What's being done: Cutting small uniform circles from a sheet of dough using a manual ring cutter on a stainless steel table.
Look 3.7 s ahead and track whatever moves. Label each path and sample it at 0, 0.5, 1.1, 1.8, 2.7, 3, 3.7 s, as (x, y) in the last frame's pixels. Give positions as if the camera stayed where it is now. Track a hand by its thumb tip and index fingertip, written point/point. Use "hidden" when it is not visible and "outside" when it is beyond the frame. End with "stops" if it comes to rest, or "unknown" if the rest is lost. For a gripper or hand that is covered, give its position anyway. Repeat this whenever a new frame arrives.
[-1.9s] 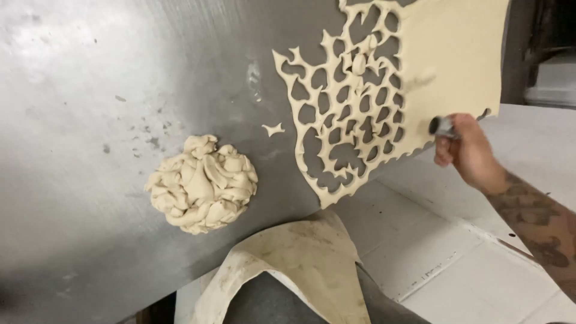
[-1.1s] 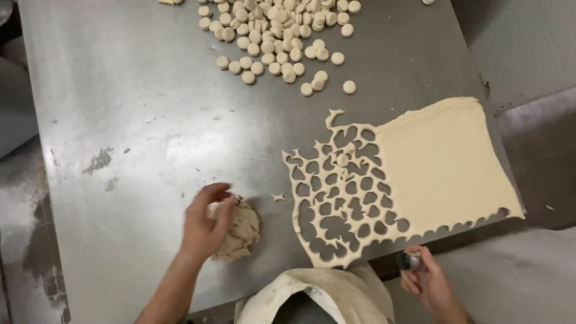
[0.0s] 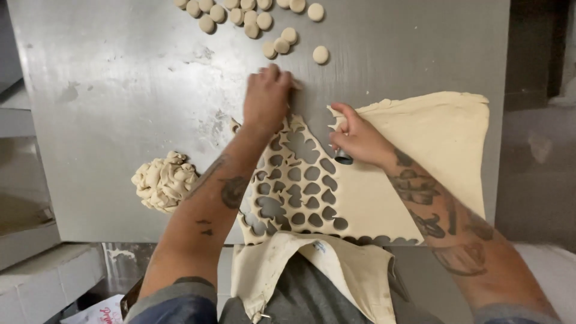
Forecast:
metal ring cutter: (344, 156) (354, 214) (346, 238) (351, 267) (335, 220) (308, 204) (303, 236)
perforated dough scrap lattice: (292, 180) (285, 185) (272, 164) (262, 185) (260, 206) (285, 180) (166, 183)
left hand: (288, 88)/(288, 81) (299, 159)/(295, 153) (325, 213)/(321, 203) (291, 127)/(285, 93) (264, 254)/(253, 201) (292, 193)/(290, 163) (157, 202)/(155, 165)
right hand: (331, 138)/(332, 106) (344, 198)/(337, 163) (338, 225)/(331, 187) (344, 244)/(345, 223) (320, 214)/(325, 183) (298, 190)/(288, 176) (313, 229)/(302, 231)

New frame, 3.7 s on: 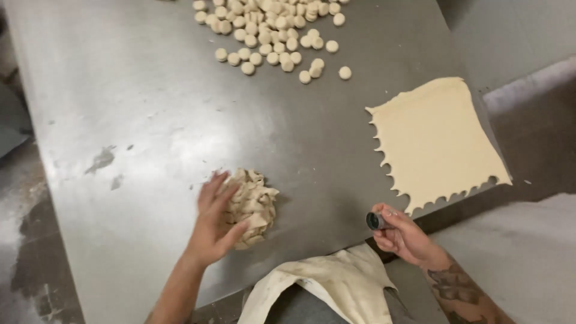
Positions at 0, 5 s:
metal ring cutter: (377, 221) (431, 87)
left hand: (247, 222)/(239, 185) (125, 263)/(128, 287)
right hand: (384, 210)/(373, 217) (442, 69)/(431, 82)

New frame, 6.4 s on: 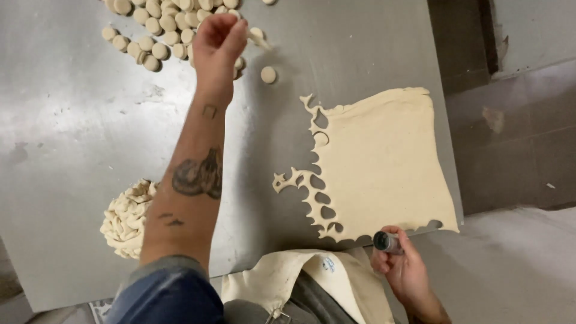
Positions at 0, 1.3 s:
metal ring cutter: (386, 241) (375, 183)
left hand: (243, 24)/(236, 23) (300, 164)/(301, 157)
right hand: (401, 231)/(382, 234) (382, 171)/(364, 165)

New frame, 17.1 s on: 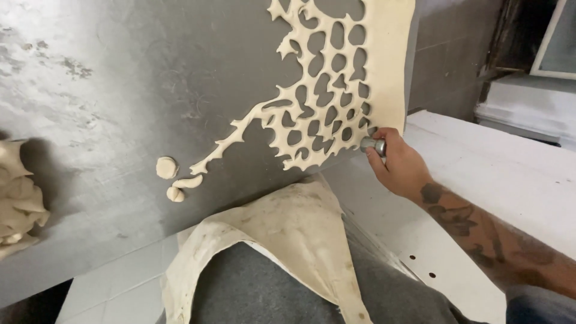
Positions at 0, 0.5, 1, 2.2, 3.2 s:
metal ring cutter: (373, 145) (366, 144) (354, 186) (362, 36) (413, 143)
perforated dough scrap lattice with tail: (320, 95) (320, 95) (320, 95) (320, 92) (326, 135)
right hand: (369, 152)/(378, 139) (362, 149)/(372, 136) (363, 175)/(353, 183) (344, 27)/outside (411, 123)/(392, 106)

